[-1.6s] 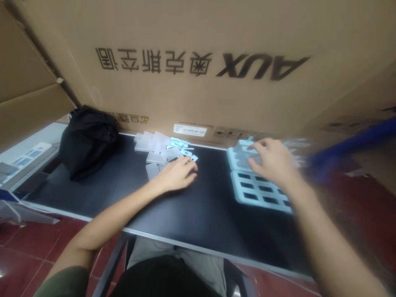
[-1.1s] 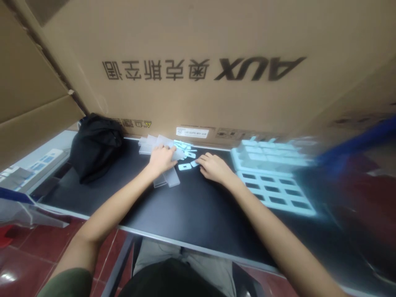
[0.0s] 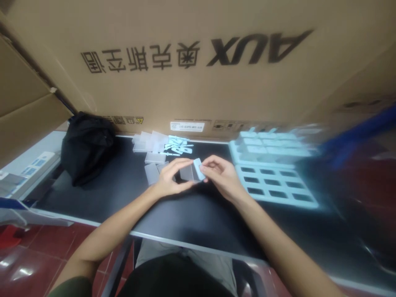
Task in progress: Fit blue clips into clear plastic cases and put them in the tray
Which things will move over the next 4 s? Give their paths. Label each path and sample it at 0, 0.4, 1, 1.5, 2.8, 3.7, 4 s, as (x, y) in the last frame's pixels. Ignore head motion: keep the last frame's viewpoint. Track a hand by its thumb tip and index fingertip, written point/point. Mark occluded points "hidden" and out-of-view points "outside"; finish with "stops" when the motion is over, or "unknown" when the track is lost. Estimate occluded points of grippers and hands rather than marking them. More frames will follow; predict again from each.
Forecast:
clear plastic case: (189, 172) (188, 178) (184, 181) (184, 187) (185, 191) (191, 182) (196, 184)
blue slotted cap: (199, 169) (193, 177) (189, 179) (189, 186) (189, 187) (193, 176) (197, 177)
blue clip stick: hidden hidden hidden hidden (188, 147) (202, 137) (215, 160)
left hand: (195, 183)/(193, 162) (190, 189)/(193, 174) (184, 193)/(191, 175) (190, 203)/(195, 174) (195, 206)/(198, 184) (192, 188)/(195, 173) (196, 189)/(195, 173)
right hand: (198, 171)/(203, 168) (191, 178)/(202, 181) (191, 173)/(197, 188) (192, 174)/(196, 193) (191, 151)/(191, 154) (202, 149)/(202, 148) (205, 175)/(206, 173)

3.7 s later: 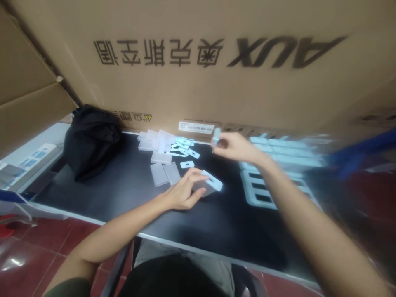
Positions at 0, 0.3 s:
blue clip stick: (215, 139) (233, 165)
right hand: (214, 152)/(214, 151) (222, 180)/(222, 178)

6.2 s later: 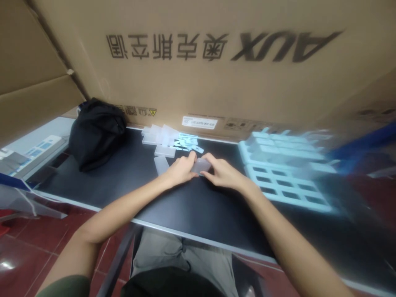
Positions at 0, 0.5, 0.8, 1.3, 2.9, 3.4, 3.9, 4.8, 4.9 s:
clear plastic case: (202, 166) (209, 156) (188, 159) (204, 185) (292, 169) (298, 170) (293, 170) hidden hidden
blue slotted cap: (195, 165) (194, 160) (189, 153) (209, 184) (297, 161) (306, 163) (300, 163) hidden hidden
blue clip stick: hidden hidden hidden (182, 149) (310, 157) hidden hidden hidden hidden
clear plastic case: (161, 165) (161, 165) (161, 165) (161, 165) (166, 167) (171, 165) (174, 165) (173, 172) (175, 173)
left hand: (198, 176)/(196, 163) (196, 165)/(193, 151) (196, 161)/(189, 149) (208, 195)/(210, 178) (159, 163)/(169, 161) (161, 169)/(166, 163) (163, 169)/(169, 163) (180, 187)/(179, 166) (184, 187)/(182, 168)
right hand: (204, 172)/(202, 165) (210, 164)/(208, 147) (196, 150)/(193, 148) (188, 153)/(185, 153) (291, 168)/(283, 160) (306, 166)/(298, 161) (305, 166)/(295, 164) (203, 154)/(202, 154) (206, 155)/(204, 155)

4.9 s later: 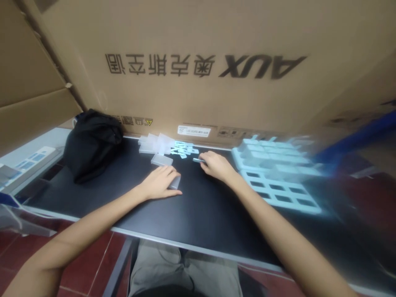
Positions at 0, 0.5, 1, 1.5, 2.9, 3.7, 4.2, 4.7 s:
clear plastic case: (174, 181) (190, 172) (185, 181) (187, 183) (196, 175) (276, 171) hidden hidden
blue slotted cap: (199, 160) (201, 170) (193, 179) (193, 181) (199, 168) (280, 164) hidden hidden
blue clip stick: hidden hidden hidden (188, 150) (204, 161) (285, 161) hidden hidden
left hand: (182, 196)/(180, 176) (200, 191)/(196, 159) (198, 189)/(198, 174) (197, 188)/(198, 175) (193, 179)/(196, 164) (194, 177)/(197, 171) (193, 177)/(196, 173) (184, 170)/(185, 167)
right hand: (203, 163)/(200, 163) (200, 171)/(202, 177) (194, 177)/(197, 189) (190, 153)/(186, 153) (203, 167)/(200, 163) (279, 169)/(271, 163) unknown

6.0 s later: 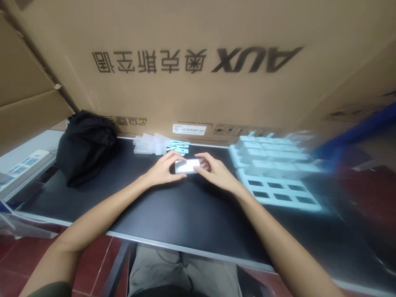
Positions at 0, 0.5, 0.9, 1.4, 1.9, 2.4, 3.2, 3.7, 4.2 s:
clear plastic case: (187, 167) (214, 158) (203, 159) (201, 160) (202, 161) (178, 139) (172, 131) (189, 149) (190, 151)
blue slotted cap: hidden (200, 166) (199, 168) (198, 168) (198, 168) (177, 129) (173, 122) (192, 143) (192, 144)
blue clip stick: hidden hidden hidden hidden hidden hidden (180, 143) (204, 129) (198, 139)
left hand: (185, 177)/(187, 162) (198, 173)/(202, 150) (199, 173)/(201, 154) (200, 173)/(199, 162) (199, 173)/(196, 166) (184, 137)/(179, 129) (177, 134)/(173, 121) (194, 154)/(190, 142) (197, 156)/(191, 144)
right hand: (195, 167)/(194, 160) (214, 161)/(213, 155) (207, 164)/(203, 151) (204, 165)/(199, 151) (204, 166)/(198, 153) (191, 148)/(188, 146) (186, 143)/(180, 141) (202, 133)/(203, 130) (197, 149)/(195, 141)

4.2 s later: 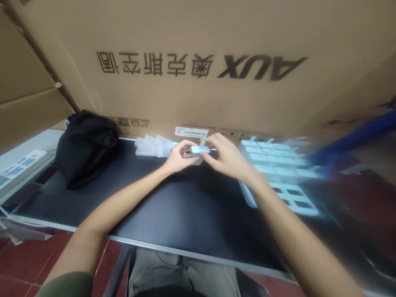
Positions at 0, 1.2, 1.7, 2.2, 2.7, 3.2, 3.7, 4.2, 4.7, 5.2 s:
clear plastic case: (198, 157) (326, 202) (307, 195) (307, 193) (312, 197) (304, 180) (311, 188) stops
blue slotted cap: (200, 149) (336, 195) (314, 189) (315, 188) (322, 191) (309, 170) (319, 178) stops
blue clip stick: (203, 144) (343, 185) (324, 180) (319, 178) (319, 176) (322, 177) (325, 178) (328, 180) stops
clear plastic case: hidden hidden hidden hidden hidden hidden hidden (163, 151) (169, 158) (187, 169)
blue slotted cap: hidden (192, 157) (192, 157) (192, 157) (192, 157) (192, 157) (192, 157) (189, 159) (198, 163) (198, 165)
left hand: (202, 160)/(195, 148) (203, 182)/(203, 180) (201, 180)/(203, 180) (201, 180)/(203, 180) (201, 180)/(203, 180) (201, 180)/(203, 179) (184, 158)/(185, 156) (156, 159)/(156, 151) (164, 164)/(163, 155) (190, 180)/(188, 163)
right hand: (202, 153)/(200, 145) (305, 187)/(336, 181) (286, 187)/(325, 179) (286, 186)/(316, 176) (288, 186)/(310, 177) (300, 173)/(310, 172) unknown

